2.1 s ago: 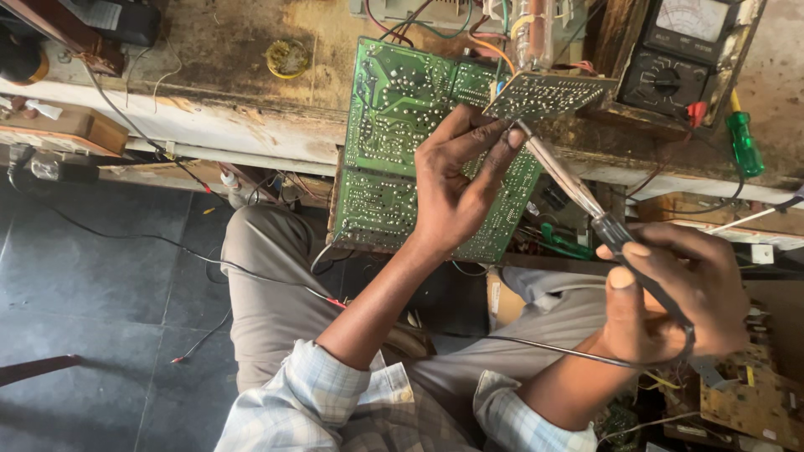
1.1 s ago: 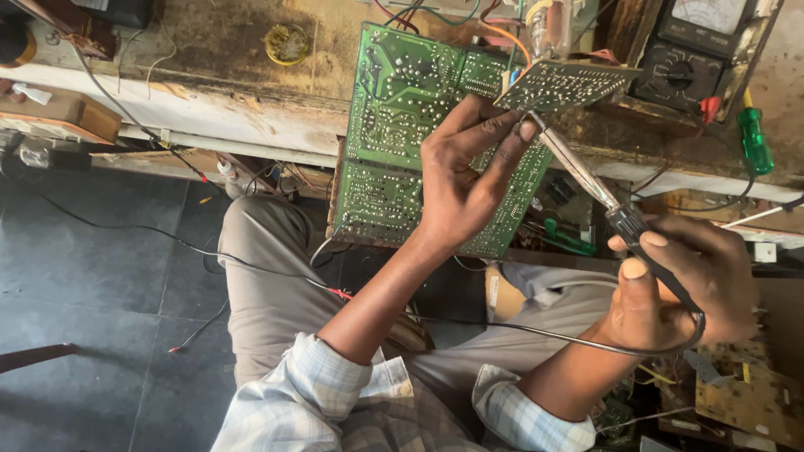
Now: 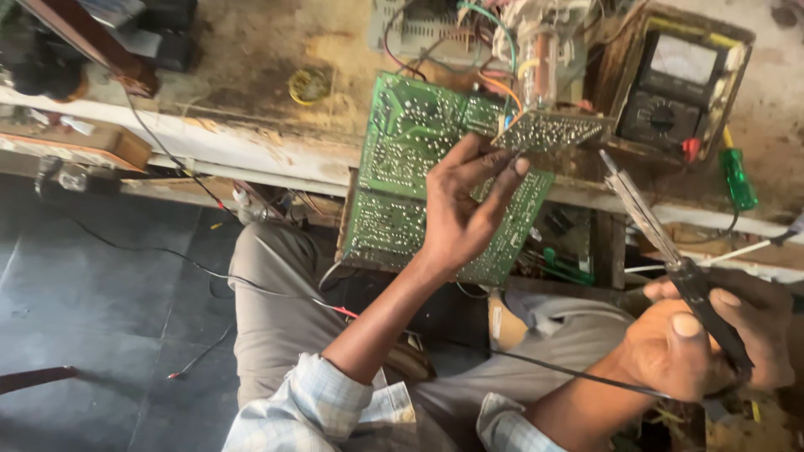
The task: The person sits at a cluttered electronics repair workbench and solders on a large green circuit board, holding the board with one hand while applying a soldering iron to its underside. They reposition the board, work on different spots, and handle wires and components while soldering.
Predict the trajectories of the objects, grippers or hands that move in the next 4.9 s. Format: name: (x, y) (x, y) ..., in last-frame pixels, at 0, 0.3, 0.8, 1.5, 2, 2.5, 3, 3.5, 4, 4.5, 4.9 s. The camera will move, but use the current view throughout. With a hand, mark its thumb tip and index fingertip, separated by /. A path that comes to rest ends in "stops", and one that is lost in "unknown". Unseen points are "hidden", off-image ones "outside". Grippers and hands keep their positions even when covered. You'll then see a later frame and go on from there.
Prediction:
black-handled soldering iron: (678, 267) (686, 262) (744, 265) (732, 260) (727, 256) (736, 263) (761, 269) (776, 9) outside outside (751, 6)
bundle of thin red, black and white wires: hidden hidden outside outside outside (640, 3) outside outside outside outside outside
left hand: (522, 168)/(520, 152) (518, 165)/(517, 152) outside (457, 39)/(463, 22) outside outside outside (482, 34)/outside (490, 14)/outside (489, 3)/outside (492, 1)/outside
right hand: (696, 313)/(728, 297) (703, 310)/(748, 301) (741, 328)/(785, 304) (737, 318)/(772, 305) (735, 313)/(769, 300) (738, 327)/(774, 307) (752, 333)/(787, 311) (629, 55)/(699, 15) (632, 10)/outside (708, 54)/(740, 50) (665, 2)/outside

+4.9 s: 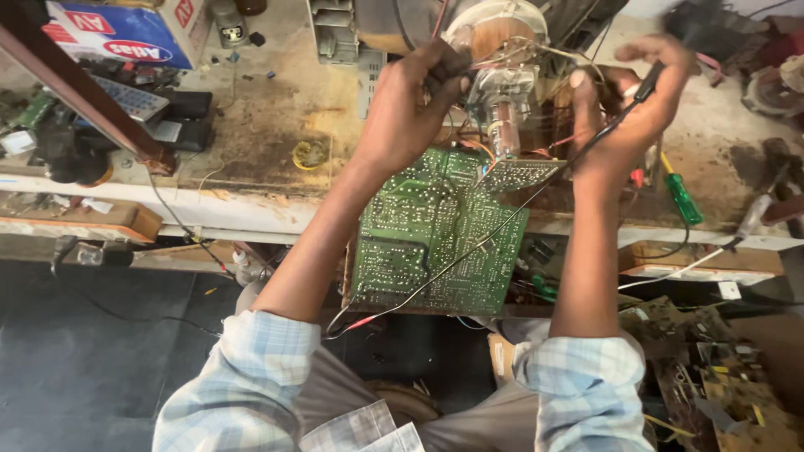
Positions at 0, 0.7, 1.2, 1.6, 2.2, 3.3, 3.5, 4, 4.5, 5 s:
black-handled soldering iron: (653, 75) (693, 47) (646, 15) (711, 73) (672, 280) (504, 295) (489, 293) (486, 298) (509, 302) (517, 305)
bundle of thin red, black and white wires: (502, 54) (503, 57) (502, 56) (443, 33) hidden (345, 261) (347, 261) (353, 257) (370, 262) (371, 252)
left hand: (462, 82)/(460, 62) (457, 89)/(456, 69) (463, 79)/(457, 67) (422, 53)/(428, 46) (237, 112)/(230, 118) (378, 295)/(361, 283) (380, 296)/(365, 284) (402, 309)/(380, 284) (426, 332)/(413, 303) (422, 345)/(420, 330)
right hand: (592, 75)/(640, 57) (634, 24)/(682, 26) (582, 65)/(621, 51) (656, 90)/(691, 82) (646, 282)/(663, 259) (442, 317)/(461, 316) (430, 319)/(449, 317) (432, 324)/(448, 324) (449, 328)/(465, 327) (455, 341)/(476, 337)

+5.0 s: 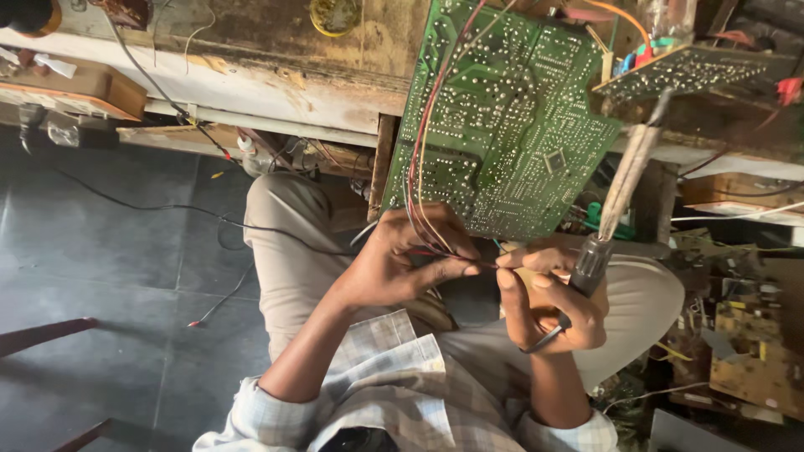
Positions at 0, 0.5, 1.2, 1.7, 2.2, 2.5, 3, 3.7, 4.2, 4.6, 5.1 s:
black-handled soldering iron: (599, 244) (584, 232) (592, 218) (589, 199) (573, 182) (561, 172) (555, 159) (581, 142) (600, 145) (600, 165) (585, 194)
bundle of thin red, black and white wires: (417, 157) (415, 138) (388, 44) (400, 39) (396, 36) (393, 32) (397, 30) (403, 25) (401, 24) (397, 26) (393, 52)
left hand: (472, 274)/(471, 258) (462, 252)/(457, 245) (466, 113)/(460, 99) (482, 96)/(471, 86) (472, 94)/(463, 80) (469, 88)/(460, 75) (467, 91)/(464, 77) (469, 89)/(461, 85) (469, 87)/(461, 82) (465, 88)/(461, 79) (436, 118)/(430, 120)
right hand: (507, 272)/(540, 275) (499, 253)/(525, 258) (580, 267)/(622, 234) (600, 249)/(625, 215) (588, 232)/(611, 197) (576, 219)/(594, 185) (576, 202)/(589, 169) (609, 170)/(617, 140) (634, 177)/(640, 148) (631, 202)/(634, 176) (627, 232)/(626, 209)

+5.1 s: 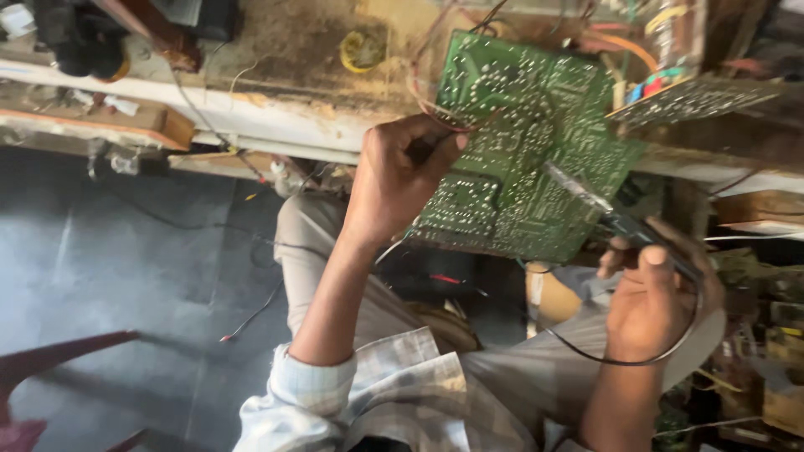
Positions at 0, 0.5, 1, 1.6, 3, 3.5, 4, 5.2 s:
black-handled soldering iron: (611, 216) (611, 236) (612, 233) (622, 231) (587, 190) (594, 185) (597, 183) (612, 215)
bundle of thin red, black and white wires: (417, 85) (412, 104) (415, 101) (412, 93) (417, 91) stops
left hand: (458, 145)/(452, 147) (460, 160)/(449, 141) (437, 194)/(445, 178) (487, 157)/(504, 141) (502, 133)/(499, 129) (501, 140)/(502, 135) (504, 134)/(501, 135) (478, 169)/(498, 148)
right hand: (655, 254)/(654, 231) (650, 272)/(647, 249) (652, 269)/(649, 247) (662, 271)/(660, 245) (621, 225)/(616, 202) (622, 213)/(627, 194) (629, 213)/(628, 193) (643, 246)/(647, 229)

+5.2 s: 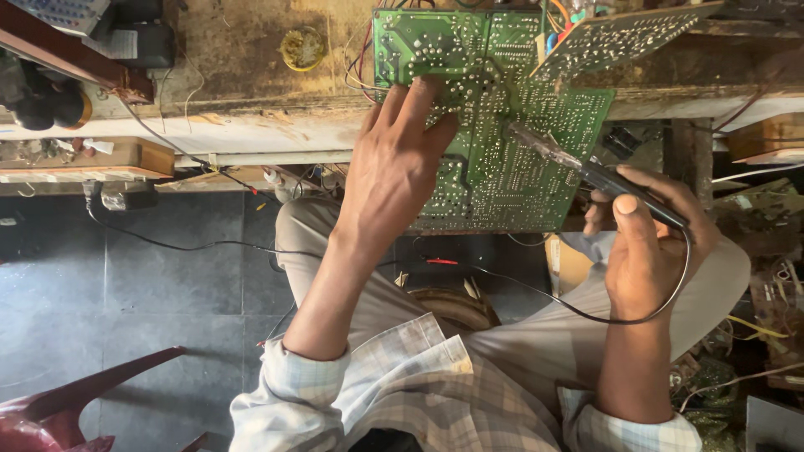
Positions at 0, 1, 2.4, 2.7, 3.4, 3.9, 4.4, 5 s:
black-handled soldering iron: (588, 171) (580, 166) (567, 147) (564, 147) (566, 146) (579, 148) (584, 155) (564, 149)
left hand: (434, 146)/(449, 121) (461, 122)/(455, 116) stops
right hand: (623, 199)/(629, 180) (617, 194)/(618, 175) (607, 174)/(604, 152) (605, 174)/(604, 153) (607, 171)/(606, 154) (618, 177)/(617, 155) (624, 183)/(622, 165) (610, 176)/(604, 158)

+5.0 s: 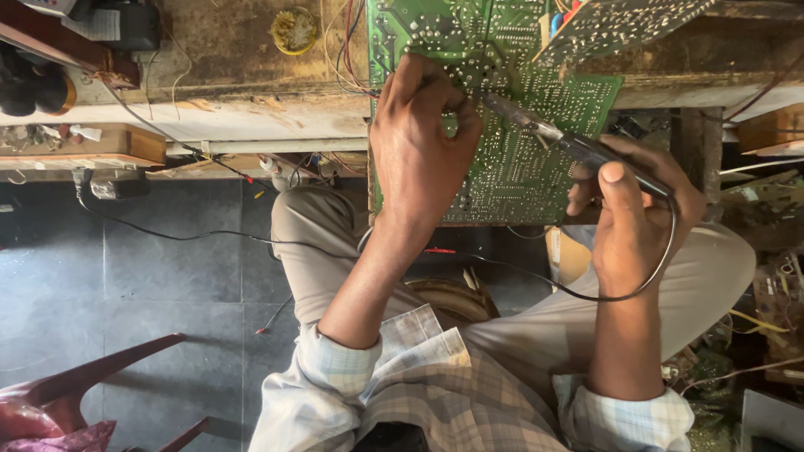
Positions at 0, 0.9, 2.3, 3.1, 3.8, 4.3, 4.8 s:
black-handled soldering iron: (565, 139) (586, 137) (567, 138) (572, 135) (577, 120) (575, 119) (570, 126)
left hand: (462, 114)/(455, 111) (465, 112)/(455, 110) (465, 111)/(455, 109) (465, 110)/(457, 106) (453, 124)/(457, 103) (447, 138)/(456, 99) (446, 137)/(457, 96)
right hand: (612, 168)/(607, 148) (629, 161)/(628, 141) (611, 160)/(611, 142) (616, 158)/(616, 136) (620, 138)/(624, 125) (614, 135)/(620, 115) (609, 147)/(613, 119)

